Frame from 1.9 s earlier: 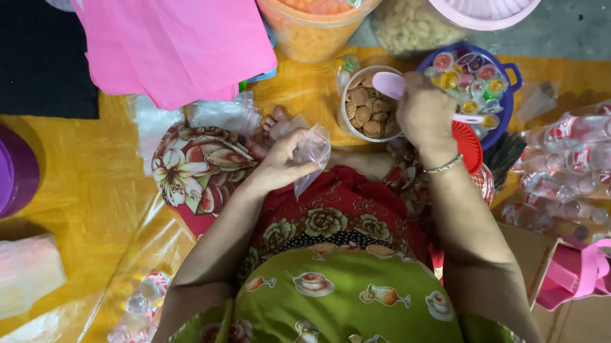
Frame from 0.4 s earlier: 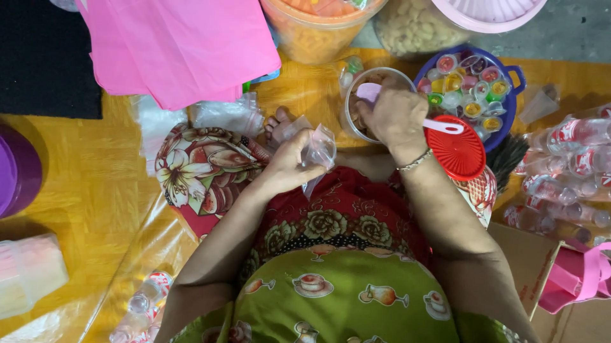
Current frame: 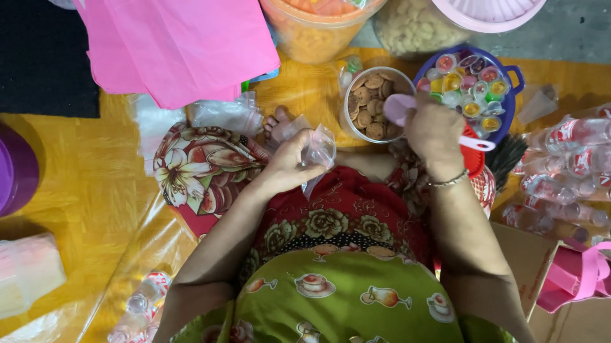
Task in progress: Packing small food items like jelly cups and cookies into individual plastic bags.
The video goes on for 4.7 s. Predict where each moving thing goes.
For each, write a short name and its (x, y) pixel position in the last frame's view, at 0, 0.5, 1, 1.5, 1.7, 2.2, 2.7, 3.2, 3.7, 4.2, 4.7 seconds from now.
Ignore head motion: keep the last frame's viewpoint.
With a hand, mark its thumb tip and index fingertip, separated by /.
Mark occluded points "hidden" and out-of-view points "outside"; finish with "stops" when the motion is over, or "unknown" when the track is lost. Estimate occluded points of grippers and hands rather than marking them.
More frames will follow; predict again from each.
lilac plastic rice paddle: (403, 111) (406, 95) (392, 97) (406, 86) (393, 84) (384, 92) (371, 90) (389, 94) (377, 93) (372, 102) (426, 100)
small clear zip bag: (319, 156) (320, 159) (323, 159) (322, 159) (323, 160) (322, 160) (318, 161) (319, 162) (319, 163) (321, 161) (362, 130)
left hand: (327, 168)/(323, 140) (326, 170)/(324, 144) (329, 170)/(327, 144) (329, 171)/(327, 144) (331, 171)/(329, 144) (330, 172)/(328, 145) (325, 171)/(323, 144) (328, 172)/(324, 147) (328, 174)/(324, 147) (330, 175)/(325, 150) (368, 146)/(359, 115)
right hand: (408, 113)/(416, 111) (416, 107)/(419, 90) (409, 98)/(398, 90) (416, 93)/(417, 88) (403, 92)/(408, 88) (403, 98)/(395, 91) (389, 94)/(380, 83) (404, 97)/(391, 87) (392, 107)/(385, 94) (374, 110)/(384, 99) (408, 102)/(424, 96)

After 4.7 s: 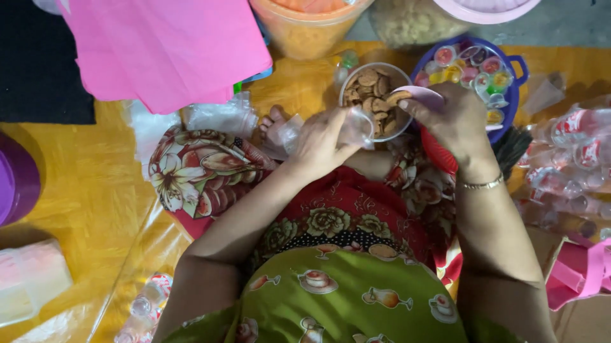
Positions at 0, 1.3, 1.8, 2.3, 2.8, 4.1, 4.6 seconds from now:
lilac plastic rice paddle: (422, 96) (407, 120) (427, 102) (378, 107) (367, 96) (431, 98) (428, 105)
small clear zip bag: (356, 130) (381, 128) (330, 118) (324, 121) (329, 130) (325, 131) (355, 114)
left hand: (363, 145)/(353, 114) (389, 132)/(374, 108) (342, 132)/(324, 108) (332, 138)/(314, 113) (339, 141)/(321, 120) (332, 145)/(319, 121) (358, 126)/(349, 99)
right hand: (404, 100)/(420, 92) (393, 131)/(396, 105) (431, 109)/(437, 97) (370, 129)/(386, 105) (352, 107)/(385, 97) (368, 105)/(385, 97) (402, 93)/(450, 100)

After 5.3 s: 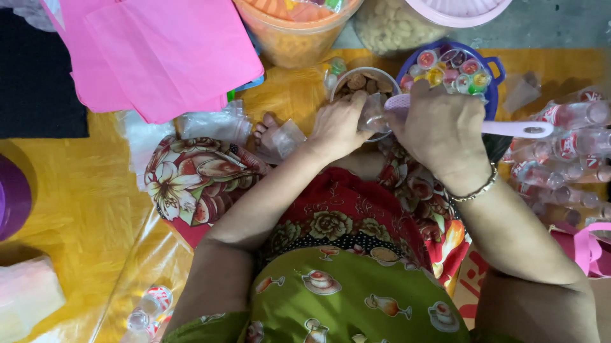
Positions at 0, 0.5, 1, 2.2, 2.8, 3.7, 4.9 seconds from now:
lilac plastic rice paddle: (405, 107) (424, 93) (414, 99) (496, 115) (430, 116) (406, 104) (356, 103)
small clear zip bag: (373, 114) (366, 111) (371, 121) (391, 105) (368, 101) (313, 120) (320, 129)
left hand: (373, 127)/(362, 109) (379, 124)/(361, 103) (365, 145)/(369, 109) (346, 133)/(360, 105) (355, 145)/(339, 86) (325, 135)/(303, 111) (332, 142)/(313, 125)
right hand: (387, 122)/(422, 108) (392, 103)/(413, 78) (393, 107)/(392, 101) (438, 103)/(451, 93) (407, 100)/(408, 100) (407, 111)/(417, 100) (376, 112)/(367, 105)

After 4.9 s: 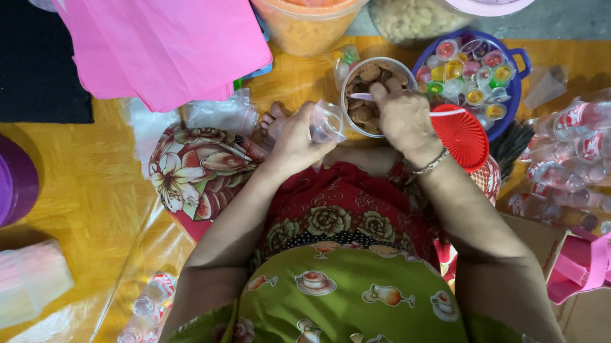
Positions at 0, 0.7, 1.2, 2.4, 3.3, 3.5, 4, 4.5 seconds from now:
lilac plastic rice paddle: (367, 97) (369, 105) (371, 98) (396, 90) (407, 99) (430, 88) (443, 82) (440, 90)
small clear zip bag: (327, 125) (327, 126) (328, 128) (342, 126) (375, 109) (381, 107) (387, 126) (386, 129)
left hand: (339, 139)/(320, 120) (338, 140)/(321, 122) (339, 141)/(322, 121) (355, 139)/(335, 113) (392, 119)/(364, 96) (400, 117)/(366, 90) (373, 155)/(383, 130) (371, 154)/(377, 140)
right hand: (386, 107)/(377, 99) (383, 119)/(381, 104) (365, 132)/(382, 84) (382, 99)/(406, 98) (396, 111)/(430, 94) (404, 116)/(443, 65) (415, 109)/(437, 68) (413, 118)/(432, 80)

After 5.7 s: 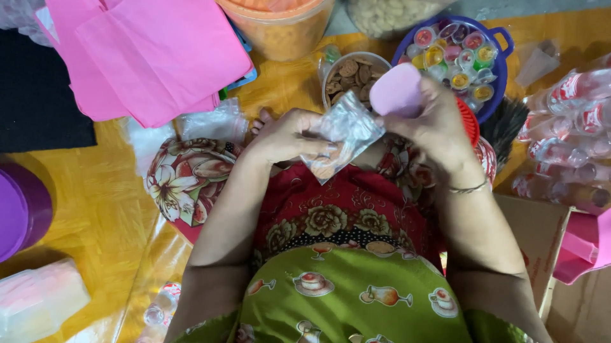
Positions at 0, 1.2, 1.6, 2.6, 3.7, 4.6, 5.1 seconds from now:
lilac plastic rice paddle: (398, 93) (354, 83) (357, 95) (382, 85) (422, 69) (411, 87) (417, 95)
small clear zip bag: (342, 136) (300, 127) (299, 127) (302, 129) (344, 108) (356, 116) (360, 118)
small round brown cookie: hidden hidden hidden hidden (391, 79) (377, 96) (382, 104)
left hand: (328, 151)/(335, 135) (291, 133)/(297, 123) (290, 134)/(296, 122) (295, 135)/(298, 124) (336, 113)/(341, 109) (356, 119)/(365, 111) (362, 127)/(352, 121)
right hand: (380, 116)/(391, 90) (375, 82)/(371, 88) (373, 84)/(371, 97) (399, 85)/(396, 82) (399, 81)/(431, 82) (384, 99)/(416, 96) (392, 108)/(414, 91)

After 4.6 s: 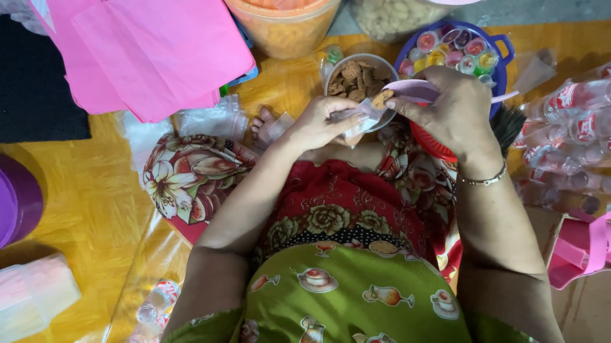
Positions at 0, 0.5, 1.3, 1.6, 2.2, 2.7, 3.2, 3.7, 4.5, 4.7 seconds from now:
lilac plastic rice paddle: (416, 91) (422, 99) (399, 83) (406, 91) (418, 89) (422, 92) (401, 108) (399, 117) (417, 106) (424, 101)
small clear zip bag: (360, 118) (364, 120) (360, 122) (357, 114) (365, 117) (365, 114) (359, 106) (358, 112) (364, 131) (368, 122)
left hand: (360, 122)/(369, 113) (366, 129)/(356, 123) (368, 126)/(375, 114) (365, 110)/(369, 96) (377, 132)/(378, 110) (377, 109)/(378, 100) (375, 105)/(374, 90) (374, 110)/(372, 96) (370, 131)/(379, 110) (367, 138)/(373, 115)
right hand: (389, 102)/(421, 101) (397, 111)/(420, 96) (377, 109)/(404, 63) (379, 117)/(402, 73) (382, 106)/(408, 93) (386, 107)/(409, 96) (365, 125)/(391, 106) (365, 135)/(395, 106) (381, 117)/(408, 107) (385, 112)/(413, 104)

